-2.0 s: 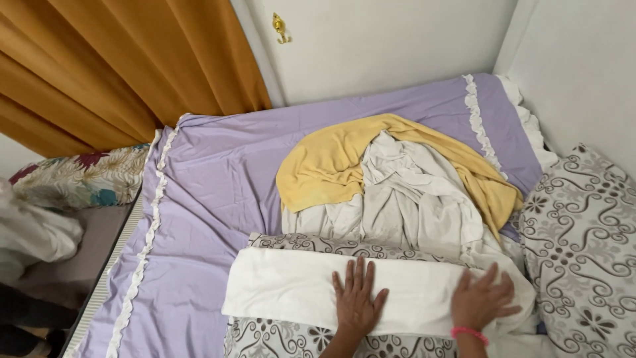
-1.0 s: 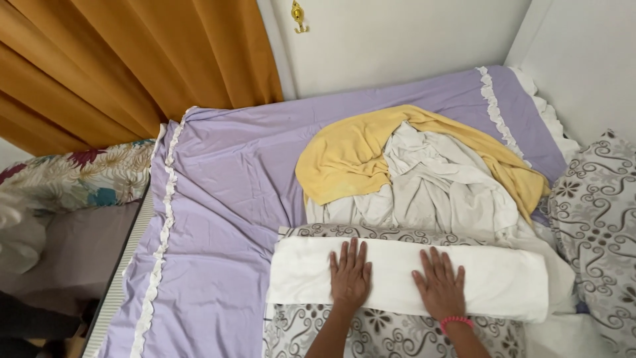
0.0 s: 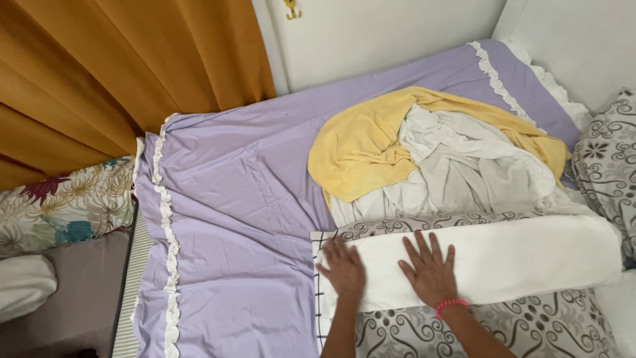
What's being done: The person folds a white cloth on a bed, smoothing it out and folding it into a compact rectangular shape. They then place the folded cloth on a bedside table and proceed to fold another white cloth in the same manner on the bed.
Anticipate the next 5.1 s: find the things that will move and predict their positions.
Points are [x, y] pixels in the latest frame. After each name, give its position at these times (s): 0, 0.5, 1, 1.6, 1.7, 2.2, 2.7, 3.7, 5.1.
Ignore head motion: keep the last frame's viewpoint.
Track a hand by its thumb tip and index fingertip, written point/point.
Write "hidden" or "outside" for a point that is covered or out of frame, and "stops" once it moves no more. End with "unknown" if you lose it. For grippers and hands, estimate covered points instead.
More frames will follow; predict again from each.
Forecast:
white cloth: [472, 262] [472, 263] [472, 263] [481, 260] [481, 261] [475, 262] [480, 265] [475, 270] [453, 254]
left hand: [356, 247]/[340, 235] [326, 255]/[324, 262] [317, 263]/[325, 271] [359, 264]/[348, 264] [351, 264]/[341, 265] [323, 260]/[327, 267] [337, 253]/[322, 247] [352, 279]/[334, 271] [331, 268]/[331, 261]
right hand: [400, 264]/[405, 237] [404, 263]/[409, 237] [406, 265]/[410, 238] [409, 263]/[413, 237] [409, 263]/[413, 237] [409, 264]/[413, 238] [408, 265]/[414, 239] [480, 252]/[495, 231] [382, 295]/[379, 268]

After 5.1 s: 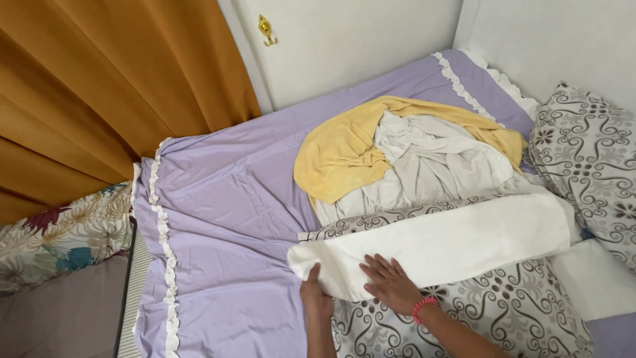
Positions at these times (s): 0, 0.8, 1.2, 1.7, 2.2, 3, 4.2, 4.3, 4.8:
white cloth: [429, 247] [460, 240] [461, 239] [459, 246] [455, 245] [459, 247] [452, 246] [455, 248] [460, 248]
left hand: [317, 266]/[319, 261] [391, 269]/[385, 257] [417, 269]/[403, 253] [447, 274]/[436, 256] [406, 259]/[388, 241] [408, 261]/[387, 243] stops
right hand: [366, 289]/[362, 263] [425, 245]/[411, 243] [429, 237]/[425, 224] [430, 244]/[429, 246] [417, 233]/[426, 235] [425, 217]/[426, 217] [435, 269]/[442, 250] [444, 270]/[446, 251] [433, 224]/[438, 231]

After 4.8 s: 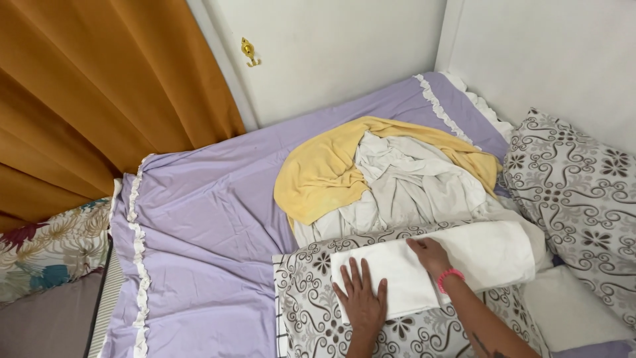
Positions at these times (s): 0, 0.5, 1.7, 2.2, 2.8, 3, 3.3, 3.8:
white cloth: [432, 266] [433, 271] [431, 270] [435, 275] [432, 275] [430, 274] [380, 274] [394, 277]
left hand: [384, 280]/[361, 260] [377, 274]/[356, 254] [357, 265]/[339, 248] [352, 273]/[333, 256] [356, 296]/[345, 291] [349, 288]/[347, 282] [291, 290]/[289, 286] [394, 285]/[354, 269]
right hand: [408, 241]/[414, 248] [384, 254]/[393, 235] [375, 256]/[383, 232] [408, 263]/[415, 243] [373, 293]/[384, 262] [361, 311]/[367, 277] [372, 320]/[374, 282] [412, 303]/[415, 274]

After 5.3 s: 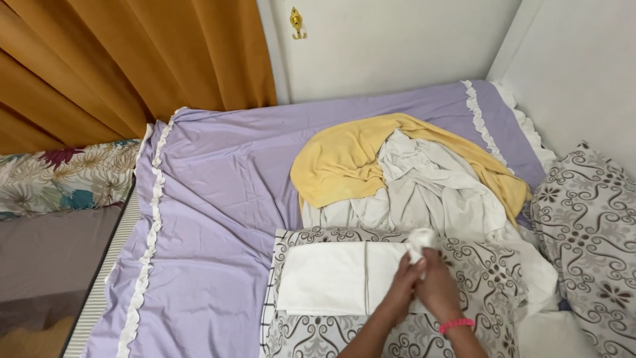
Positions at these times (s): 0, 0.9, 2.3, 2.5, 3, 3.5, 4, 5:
white cloth: [363, 276] [350, 265] [390, 271] [395, 267] [396, 267] [394, 267] [389, 270] [389, 275]
left hand: [424, 260]/[409, 253] [365, 262]/[372, 260] [359, 279]/[345, 279] [354, 277]/[348, 281] [355, 274]/[354, 283] [364, 285]/[356, 291] [356, 288]/[348, 292] [347, 250]/[337, 247]
right hand: [416, 275]/[426, 254] [398, 266]/[405, 261] [399, 280]/[413, 254] [383, 307]/[391, 262] [379, 305]/[379, 261] [383, 300]/[380, 258] [428, 303]/[418, 271] [418, 239]/[424, 230]

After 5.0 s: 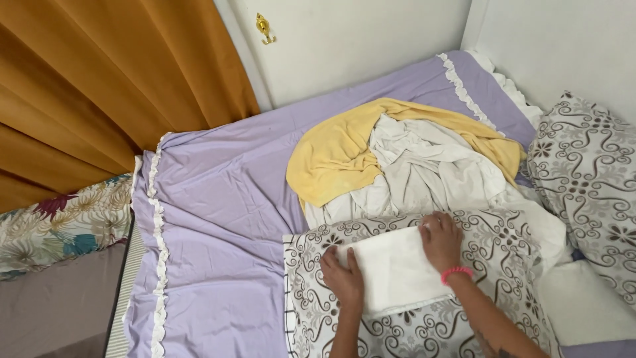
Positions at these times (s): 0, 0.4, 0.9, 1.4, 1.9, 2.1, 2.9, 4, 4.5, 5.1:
white cloth: [396, 271] [395, 273] [390, 271] [398, 271] [401, 278] [399, 283] [458, 298] outside outside outside
left hand: [349, 251]/[339, 250] [391, 260]/[379, 242] [368, 260]/[352, 244] [352, 255]/[347, 258] [348, 259]/[344, 263] [346, 260]/[341, 265] [407, 285]/[400, 275] outside outside outside
right hand: [420, 230]/[424, 220] [382, 277]/[380, 247] [396, 259]/[399, 235] [408, 248]/[419, 230] [388, 273]/[391, 248] [422, 262]/[431, 242] [489, 298]/[510, 290] outside outside outside

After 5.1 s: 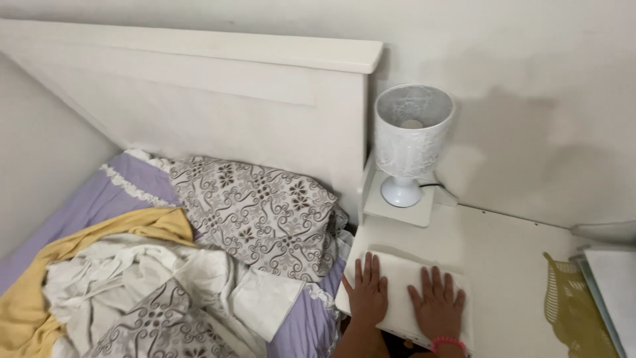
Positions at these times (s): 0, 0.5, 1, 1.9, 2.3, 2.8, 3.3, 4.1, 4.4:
white cloth: [409, 296] [383, 276] [383, 276] [383, 276] [383, 276] [383, 276] hidden hidden hidden
white cloth: [266, 302] [266, 302] [280, 298] [295, 293] [255, 286] [221, 284] [181, 313] [59, 282] [75, 306]
left hand: [382, 277]/[372, 255] [302, 304]/[285, 285] [274, 317]/[266, 298] [309, 325]/[303, 327] [246, 280]/[238, 278] [184, 264]/[189, 267] [88, 263]/[91, 265] outside outside
right hand: [410, 288]/[425, 269] [362, 279]/[375, 256] [283, 331]/[291, 307] [309, 290]/[306, 297] [266, 275]/[267, 272] [219, 258]/[229, 243] [136, 242]/[130, 236] [85, 146]/[85, 152] [95, 203]/[104, 168]

